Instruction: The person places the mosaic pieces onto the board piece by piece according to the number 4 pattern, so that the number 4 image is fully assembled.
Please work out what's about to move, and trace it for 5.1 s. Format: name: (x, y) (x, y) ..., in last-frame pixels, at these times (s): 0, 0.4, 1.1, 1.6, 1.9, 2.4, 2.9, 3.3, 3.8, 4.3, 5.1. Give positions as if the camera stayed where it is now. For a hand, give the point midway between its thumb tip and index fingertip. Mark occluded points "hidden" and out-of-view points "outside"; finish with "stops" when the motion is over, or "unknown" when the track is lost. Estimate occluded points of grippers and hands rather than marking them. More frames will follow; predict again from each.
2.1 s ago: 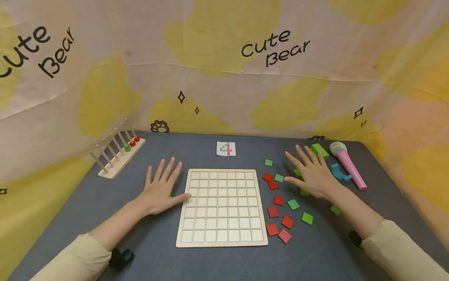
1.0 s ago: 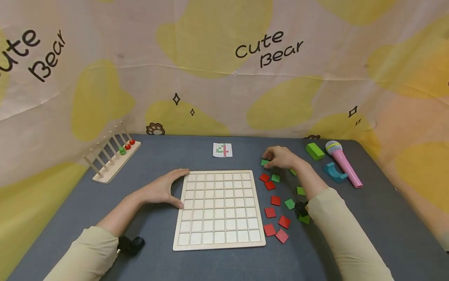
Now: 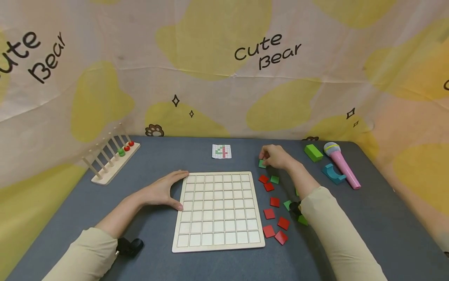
green square tile: (262, 164) (252, 163) (232, 170) (228, 175) stops
right hand: (260, 162) (249, 162) (228, 169) (225, 173) (225, 175) (225, 176) (225, 176) (225, 175) (242, 165) (264, 164) (274, 177)

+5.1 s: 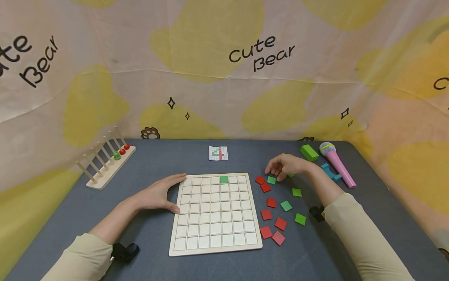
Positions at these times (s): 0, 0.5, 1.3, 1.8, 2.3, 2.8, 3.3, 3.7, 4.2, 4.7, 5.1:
green square tile: (272, 180) (272, 180) (273, 179) (273, 175) (261, 166) (244, 167) (228, 173) (219, 177) (215, 185) (215, 188) (215, 189)
right hand: (271, 178) (271, 180) (272, 180) (272, 174) (259, 166) (242, 166) (225, 171) (215, 175) (212, 183) (212, 187) (212, 187)

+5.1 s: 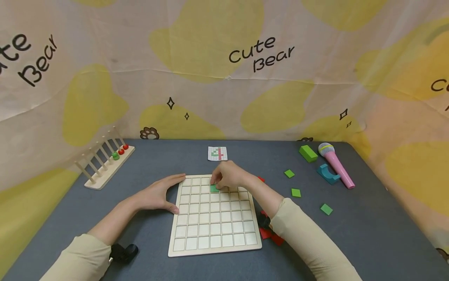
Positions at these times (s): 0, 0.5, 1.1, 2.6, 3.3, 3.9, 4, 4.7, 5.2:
lime green square tile: (289, 173) (289, 173) (289, 173) (289, 173) (289, 173) (290, 172) (290, 172) (277, 166) (248, 166)
right hand: (212, 188) (212, 186) (239, 165) (283, 170) (286, 174) (287, 173) (288, 173) (274, 165) (246, 166)

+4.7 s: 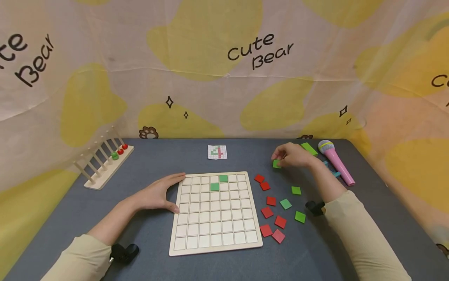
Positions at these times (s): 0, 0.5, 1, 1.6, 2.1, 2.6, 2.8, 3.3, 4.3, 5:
lime green square tile: (276, 164) (248, 165) (223, 177) (205, 191) (205, 197) stops
right hand: (273, 163) (245, 164) (220, 175) (201, 188) (202, 194) (202, 195) (202, 195) (201, 192) (249, 153) (292, 173)

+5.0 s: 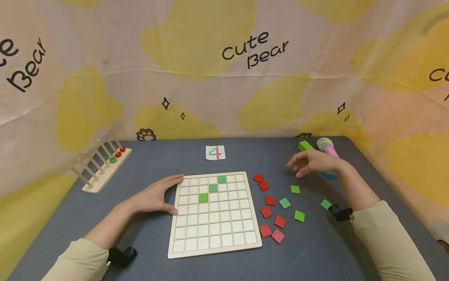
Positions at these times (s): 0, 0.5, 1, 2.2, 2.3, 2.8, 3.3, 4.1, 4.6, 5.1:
lime green square tile: (295, 189) (295, 189) (295, 189) (296, 186) (295, 185) (286, 178) (264, 174) (227, 180) (213, 186) (199, 189)
right hand: (290, 172) (293, 185) (293, 189) (294, 187) (294, 186) (284, 178) (262, 174) (225, 179) (211, 184) (197, 186)

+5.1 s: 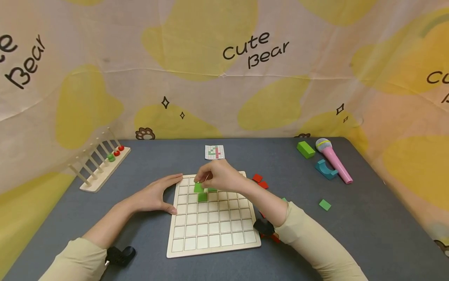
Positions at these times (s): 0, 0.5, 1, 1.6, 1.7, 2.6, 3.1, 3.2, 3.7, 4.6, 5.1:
lime green square tile: (199, 188) (192, 194) (192, 207) stops
right hand: (197, 186) (188, 193) (188, 205) (189, 206) (189, 206) (194, 190) (229, 174) (235, 173) (264, 181) (278, 199) (280, 201)

